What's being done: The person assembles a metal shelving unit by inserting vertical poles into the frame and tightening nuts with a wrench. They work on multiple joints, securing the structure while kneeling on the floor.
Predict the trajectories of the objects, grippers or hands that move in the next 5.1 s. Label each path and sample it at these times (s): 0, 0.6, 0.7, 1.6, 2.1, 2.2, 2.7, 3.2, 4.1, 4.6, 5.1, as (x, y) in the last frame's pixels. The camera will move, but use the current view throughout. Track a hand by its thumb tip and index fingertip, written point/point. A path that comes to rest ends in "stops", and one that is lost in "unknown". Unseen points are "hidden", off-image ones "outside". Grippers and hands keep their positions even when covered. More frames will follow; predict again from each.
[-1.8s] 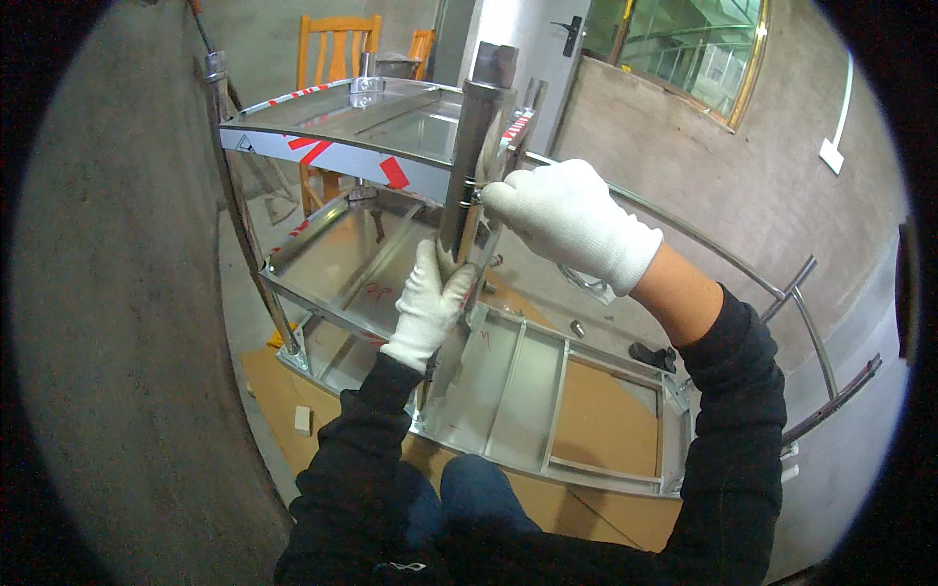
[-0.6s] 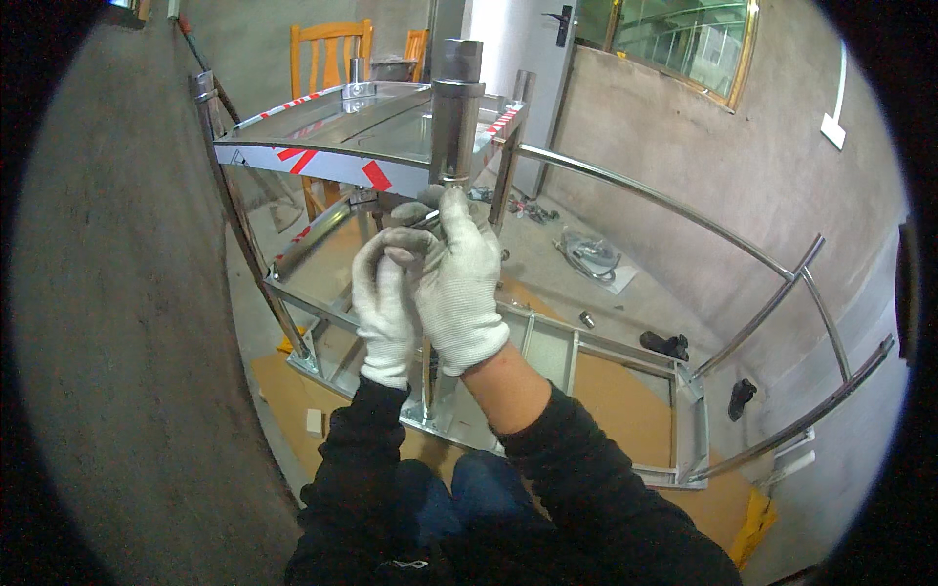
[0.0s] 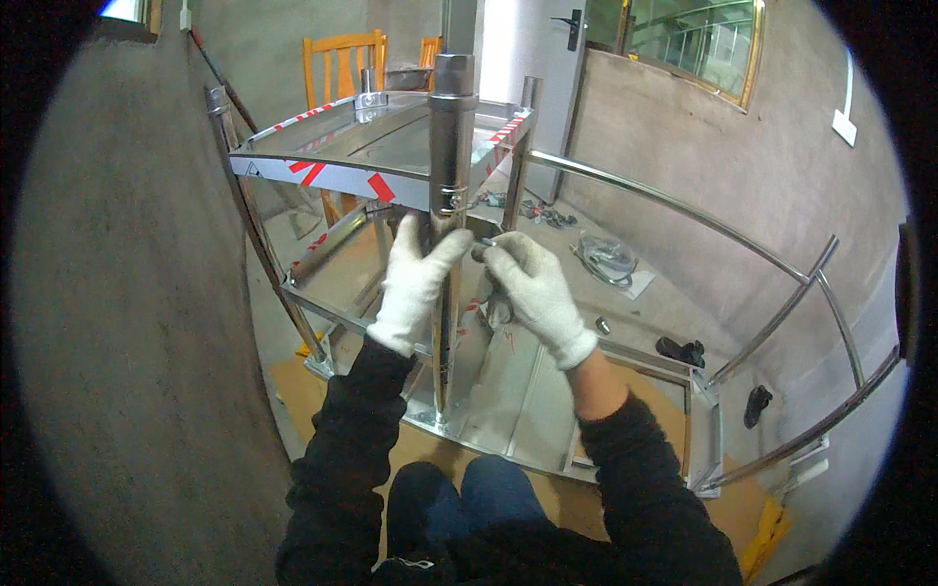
small metal hex wrench: (485, 243) (465, 209) (463, 210) (466, 198) (440, 232) (437, 219) (453, 215) (468, 211) (464, 196) (457, 207) (423, 242)
left hand: (458, 233)/(442, 217) (478, 231)/(459, 223) (479, 231)/(460, 224) (486, 232)/(469, 216) (470, 266)/(458, 242) (469, 275)/(459, 252) (471, 269)/(454, 247) (478, 257)/(459, 238) (481, 259)/(461, 232) (475, 263)/(459, 233) (460, 279)/(454, 257)
right hand: (484, 254)/(482, 256) (485, 226)/(483, 220) (484, 224)/(483, 219) (491, 221)/(491, 215) (460, 199)/(437, 212) (467, 195)/(436, 197) (431, 288)/(432, 292) (479, 225)/(484, 218) (494, 217)/(494, 212) (455, 207)/(451, 224) (442, 222)/(411, 226)

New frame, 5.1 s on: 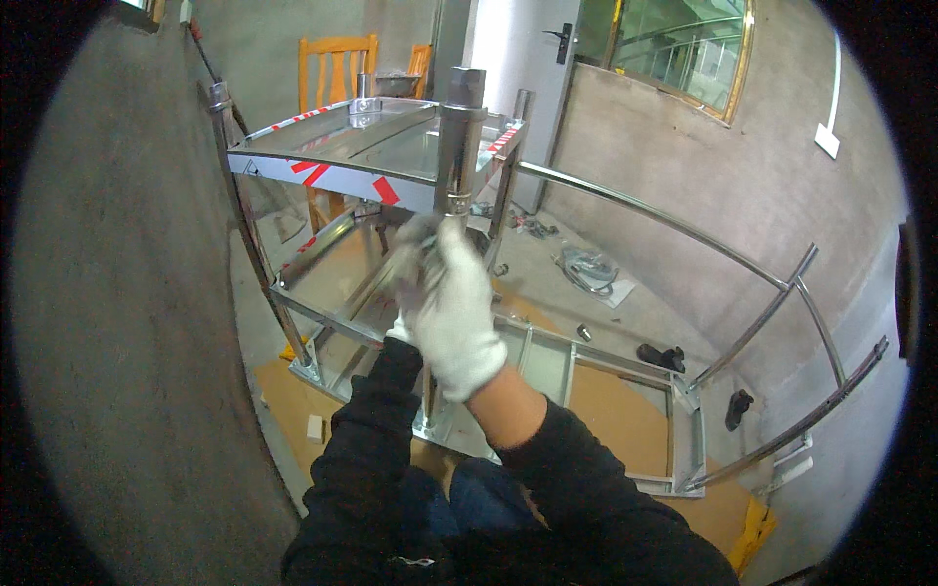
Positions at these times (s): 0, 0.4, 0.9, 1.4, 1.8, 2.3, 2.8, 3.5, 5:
small metal hex wrench: (431, 243) (471, 237) (470, 206) (466, 200) (462, 196) (466, 198) (472, 209) (436, 236) (464, 200)
left hand: (459, 282)/(453, 260) (476, 265)/(457, 249) (479, 264)/(459, 245) (478, 267)/(457, 248) (475, 268)/(455, 256) (478, 266)/(457, 251) (480, 264)/(458, 249) (444, 276)/(446, 270) (475, 275)/(454, 258)
right hand: (450, 225)/(421, 227) (475, 249)/(477, 244) (488, 227)/(485, 215) (499, 219)/(497, 211) (493, 219)/(495, 210) (497, 224)/(492, 216) (466, 219)/(475, 226) (457, 219)/(428, 223) (494, 219)/(493, 216)

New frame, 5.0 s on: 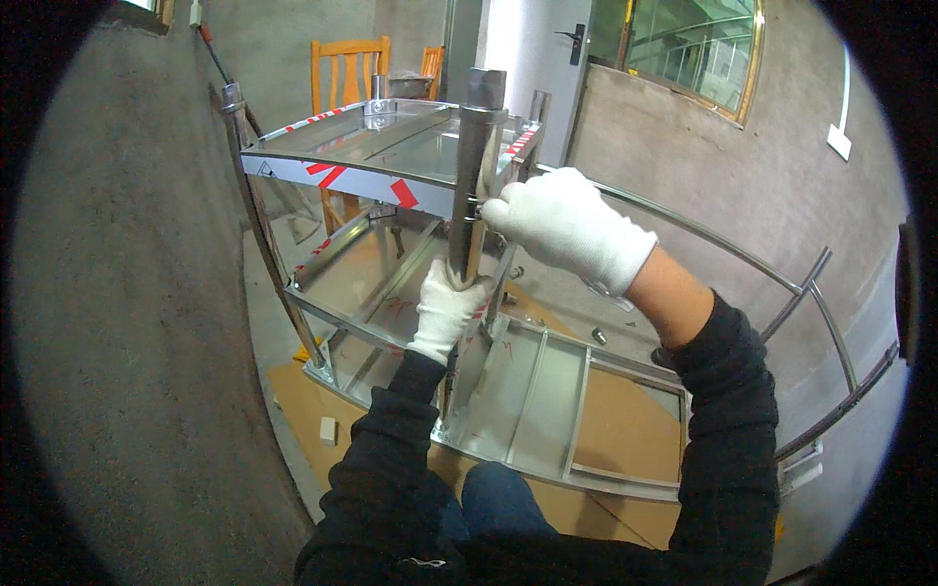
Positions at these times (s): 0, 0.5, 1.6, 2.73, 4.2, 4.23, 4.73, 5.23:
small metal hex wrench: (481, 204) (483, 209) (522, 389) (452, 382) (446, 382) stops
left hand: (491, 279)/(470, 261) (491, 274)/(470, 261) (450, 203)/(460, 202) (442, 378)/(440, 346) stops
right hand: (511, 223)/(510, 220) (497, 228)/(501, 222) (531, 383)/(520, 387) (456, 395)/(458, 390) (447, 383)/(438, 384) (448, 382)/(437, 383) (447, 386)/(434, 387) (445, 393)/(449, 388)

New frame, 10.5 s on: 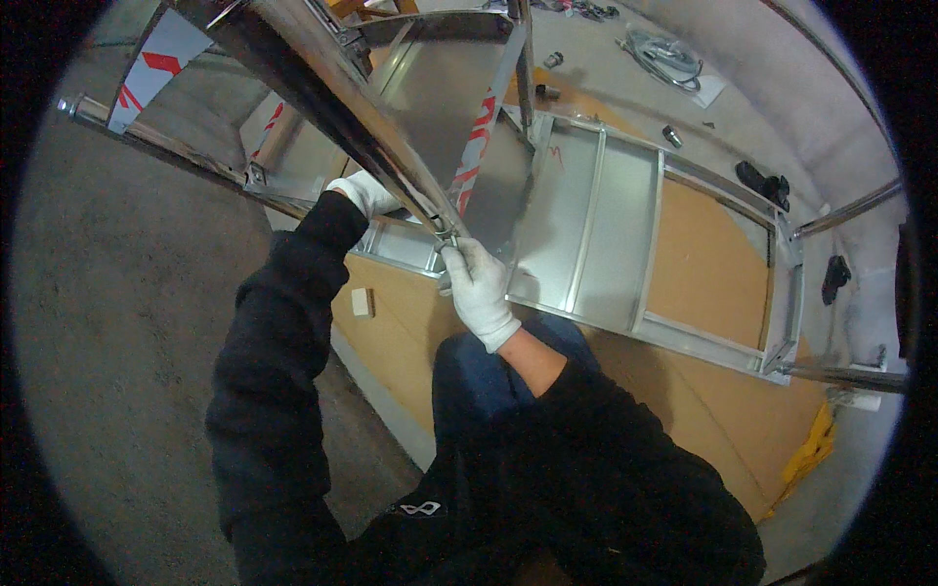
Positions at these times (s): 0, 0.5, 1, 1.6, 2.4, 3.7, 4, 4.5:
small metal hex wrench: (453, 242) (449, 243) (401, 352) (530, 278) (507, 251) hidden (504, 251) (511, 255)
left hand: (410, 199)/(416, 190) (416, 210)/(421, 186) (399, 192)/(393, 182) (478, 295)/(451, 278) (440, 320)/(421, 300) (429, 352)/(414, 333) stops
right hand: (438, 254)/(439, 254) (442, 249)/(434, 252) (415, 353)/(417, 342) (532, 284)/(531, 280) (509, 253)/(512, 250) (515, 270)/(520, 255) (507, 257)/(509, 244) (517, 255)/(514, 248)

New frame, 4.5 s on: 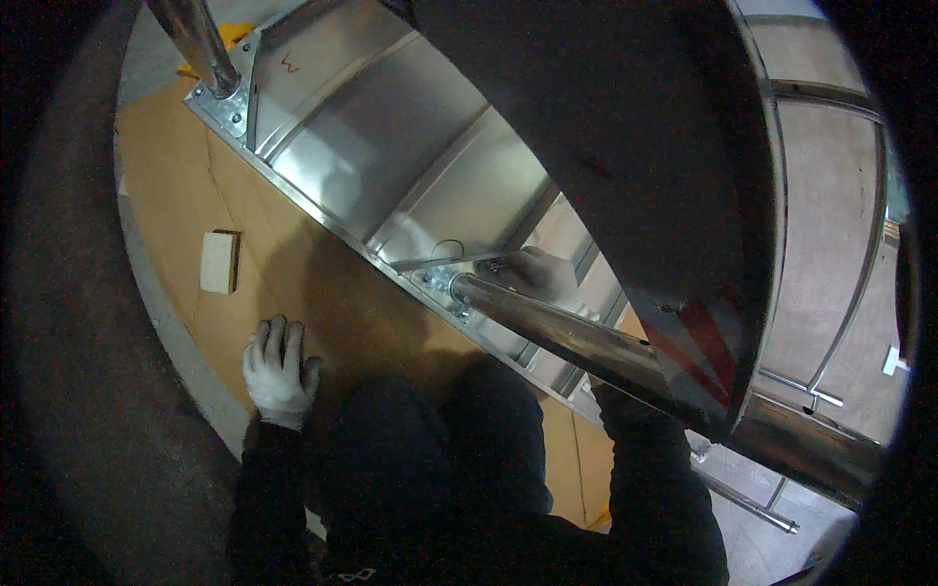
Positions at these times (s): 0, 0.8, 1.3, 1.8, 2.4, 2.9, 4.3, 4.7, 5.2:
small metal hex wrench: (491, 267) (491, 259) (482, 259) (477, 260) (487, 264) (485, 263) (470, 305) stops
right hand: (502, 273)/(499, 258) (511, 275)/(503, 268) (512, 276)/(506, 269) (507, 274)/(504, 266) (506, 272)/(500, 260) (497, 274)/(494, 257) (474, 318)/(477, 306) (470, 319)/(480, 316) (462, 308)/(470, 307)

